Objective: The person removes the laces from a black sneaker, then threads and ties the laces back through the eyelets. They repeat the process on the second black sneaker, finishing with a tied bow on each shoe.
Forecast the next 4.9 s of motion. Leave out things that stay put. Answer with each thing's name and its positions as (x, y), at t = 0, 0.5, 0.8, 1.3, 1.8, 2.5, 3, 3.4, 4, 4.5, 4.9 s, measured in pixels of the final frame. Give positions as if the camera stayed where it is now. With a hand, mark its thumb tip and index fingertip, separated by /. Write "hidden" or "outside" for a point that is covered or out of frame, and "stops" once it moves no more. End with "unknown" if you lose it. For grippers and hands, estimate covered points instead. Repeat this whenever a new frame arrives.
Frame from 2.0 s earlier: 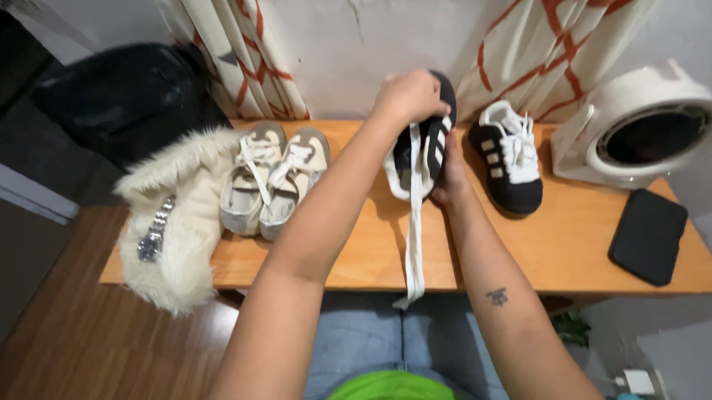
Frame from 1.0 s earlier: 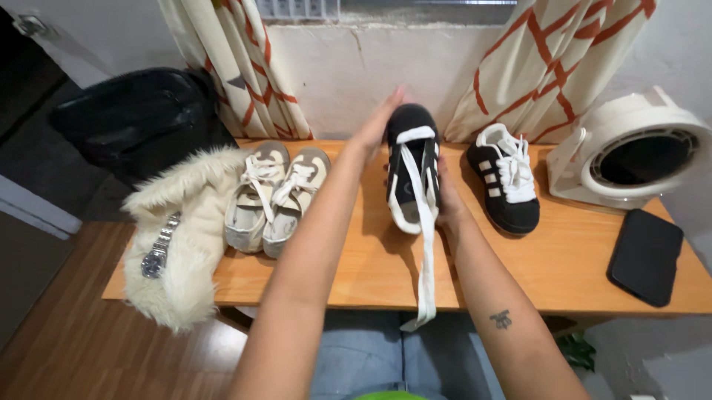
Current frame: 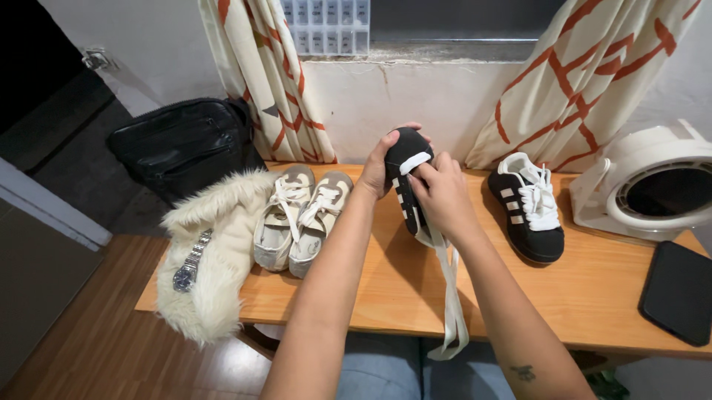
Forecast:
black sneaker with white stripes: (412, 184) (416, 187) (416, 188) (400, 173) (374, 160) (287, 153) (302, 150) (313, 151) (309, 158) stops
white shoelace: (449, 267) (455, 260) (455, 260) (446, 251) (413, 245) (389, 159) (414, 144) (429, 148) (417, 153) (399, 166) (399, 165)
left hand: (395, 133)/(418, 127) (399, 135)/(419, 128) (395, 138)/(414, 131) (356, 138)/(374, 125) (338, 121)/(352, 108) (224, 127)/(243, 111) (241, 122)/(260, 107) (250, 130)/(270, 115) stops
right hand: (410, 181)/(416, 178) (423, 198)/(430, 199) (423, 202)/(431, 202) (440, 202)/(448, 190) (392, 206)/(393, 208) (457, 173)/(460, 184) (533, 148)/(530, 159) (554, 158)/(552, 168) (549, 166)/(543, 170) (556, 175)/(548, 175) (550, 178)/(541, 175)

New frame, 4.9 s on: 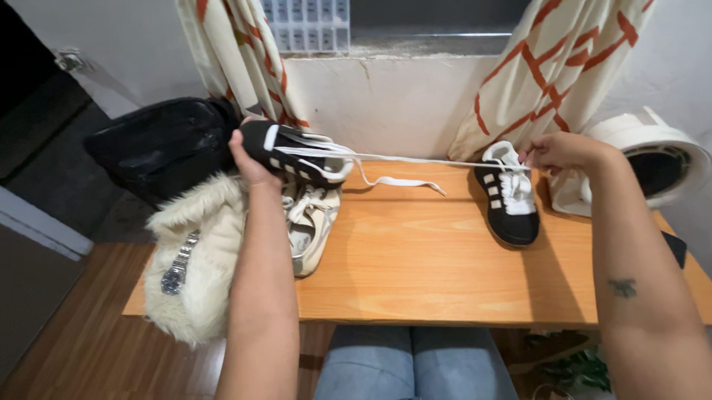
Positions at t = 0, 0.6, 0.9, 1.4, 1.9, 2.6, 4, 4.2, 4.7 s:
black sneaker with white stripes: (296, 153) (375, 158) (385, 182) (382, 185) (379, 184) (379, 184) (400, 187) (405, 146) (399, 183)
white shoelace: (384, 160) (408, 214) (409, 224) (442, 197) (438, 198) (414, 213) (414, 225) (398, 226) (409, 234)
left hand: (234, 131)/(253, 117) (332, 121)/(349, 107) (344, 148)/(360, 135) (341, 158)/(355, 144) (343, 157)/(356, 144) (339, 160)/(351, 144) (379, 149)/(376, 148) (407, 159)/(398, 145) (417, 186)/(411, 184)
right hand: (527, 165)/(519, 163) (385, 148)/(382, 135) (382, 170)/(377, 164) (376, 167)/(378, 164) (380, 162)/(382, 160) (384, 174)/(379, 157) (422, 167)/(430, 174) (418, 164)/(421, 168) (442, 170)/(447, 178)

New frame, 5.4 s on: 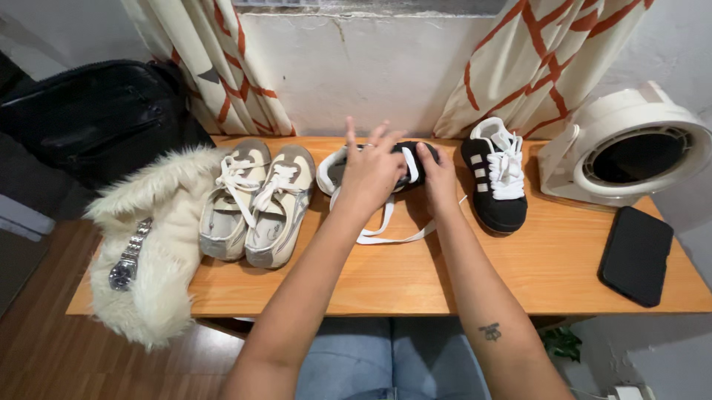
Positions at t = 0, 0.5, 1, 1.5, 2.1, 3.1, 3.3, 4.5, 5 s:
black sneaker with white stripes: (380, 167) (389, 155) (391, 156) (393, 156) (392, 157) (394, 152) (413, 160) (496, 205) (505, 202)
white shoelace: (378, 231) (350, 210) (349, 204) (381, 215) (378, 218) (376, 214) (369, 222) (400, 198) (380, 187)
left hand: (404, 169)/(402, 167) (421, 147)/(411, 155) (427, 154)/(417, 160) (402, 163)/(401, 165) (403, 169)/(399, 169) (379, 161)/(372, 145) (396, 156)/(393, 161) (318, 183)/(303, 197) (258, 171)/(250, 185)
right hand: (422, 146)/(418, 145) (436, 143)/(436, 142) (438, 143)/(436, 148) (436, 143)/(436, 143) (435, 143)/(435, 143) (435, 136)/(440, 137) (451, 133)/(452, 138) (559, 175)/(548, 177) (573, 173)/(559, 179)

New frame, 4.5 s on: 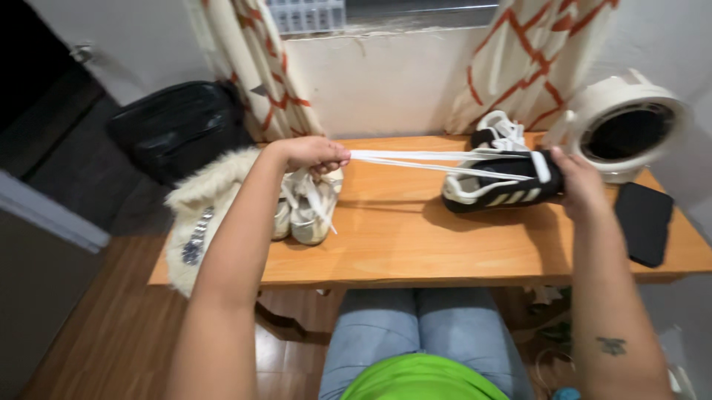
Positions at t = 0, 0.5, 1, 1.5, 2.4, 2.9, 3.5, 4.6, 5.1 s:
black sneaker with white stripes: (504, 181) (512, 178) (511, 178) (516, 178) (465, 176) (433, 192) (434, 195) (438, 191) (435, 187)
white shoelace: (417, 160) (401, 155) (390, 149) (400, 146) (348, 161) (325, 177) (341, 175) stops
left hand: (350, 156)/(338, 168) (301, 149)/(295, 161) (273, 134)/(274, 143) (284, 131)/(282, 137) (239, 150)/(241, 159) (441, 168)/(446, 157) (462, 185)/(471, 184) (447, 180)/(441, 175) (452, 171)/(447, 167)
right hand: (557, 148)/(549, 153) (569, 146)/(559, 154) (567, 147)/(557, 151) (576, 152)/(563, 155) (517, 146)/(510, 152) (480, 168)/(476, 174) (478, 175)/(475, 174) stops

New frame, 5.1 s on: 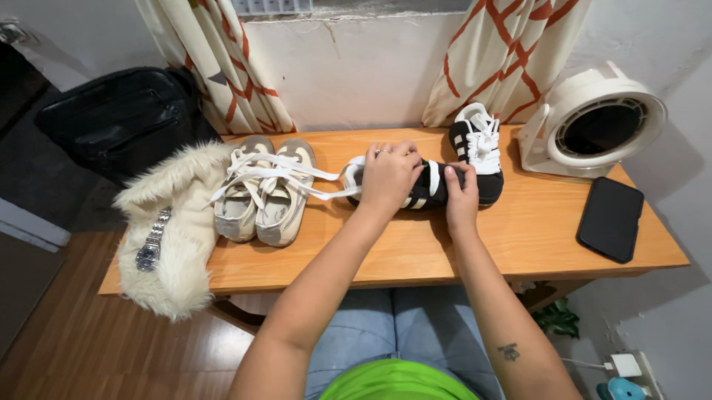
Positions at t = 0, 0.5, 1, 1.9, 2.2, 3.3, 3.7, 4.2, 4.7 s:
black sneaker with white stripes: (405, 183) (401, 186) (405, 186) (513, 164) (522, 165) (516, 165) (498, 172) (394, 163) (374, 146)
white shoelace: (307, 178) (309, 178) (330, 197) (401, 156) (401, 155) (392, 152) (370, 131) (281, 144) (265, 165)
left hand: (421, 168)/(416, 164) (403, 160)/(403, 159) (378, 169)/(361, 181) (308, 152)/(299, 163) (282, 156)/(282, 166) (257, 151)/(264, 159) (237, 100)/(252, 92) (139, 131)/(143, 131) (119, 200)/(126, 195)
right hand: (449, 169)/(450, 168) (447, 171)/(446, 172) (455, 150)/(454, 148) (584, 136)/(578, 138) (590, 140)/(584, 145) (585, 144)/(576, 148) (567, 157)/(562, 157) (443, 140)/(435, 142) (413, 118)/(406, 121)

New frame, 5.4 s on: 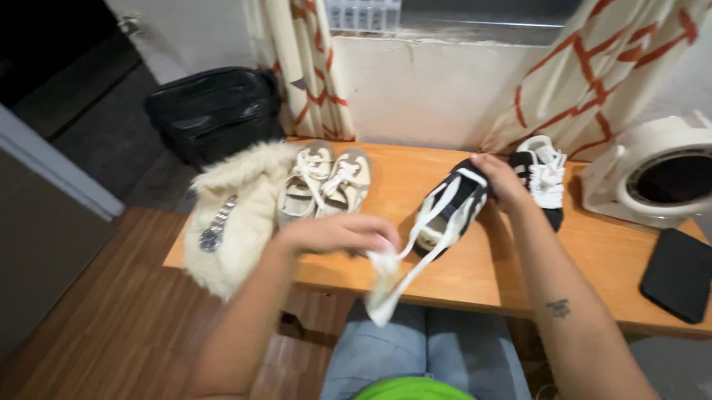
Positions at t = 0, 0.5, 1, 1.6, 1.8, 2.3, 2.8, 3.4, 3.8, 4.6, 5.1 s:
black sneaker with white stripes: (452, 207) (452, 180) (416, 134) (424, 134) (433, 140) (430, 134) (430, 133) (440, 140) (438, 137) (430, 137) (427, 134)
white shoelace: (406, 261) (445, 258) (433, 209) (436, 223) (440, 227) (447, 223) (444, 222) (443, 225) (453, 227) (440, 222) (440, 218)
left hand: (385, 247)/(392, 252) (451, 135)/(442, 131) (399, 106)/(401, 100) (417, 111)/(408, 104) (433, 120)/(421, 109) (422, 116)/(416, 108) (417, 116)/(415, 109) (430, 122)/(428, 112) (430, 119)/(425, 109) (412, 116)/(412, 109) (420, 122)/(409, 106)
right hand: (475, 156)/(469, 161) (464, 120)/(458, 124) (441, 121)/(453, 111) (441, 135)/(442, 130) (456, 133)/(452, 132) (446, 135)/(445, 139) (442, 135)/(446, 132) (436, 144)/(439, 136) (448, 138)/(449, 147) (451, 142)/(465, 121) (445, 139)/(455, 124)

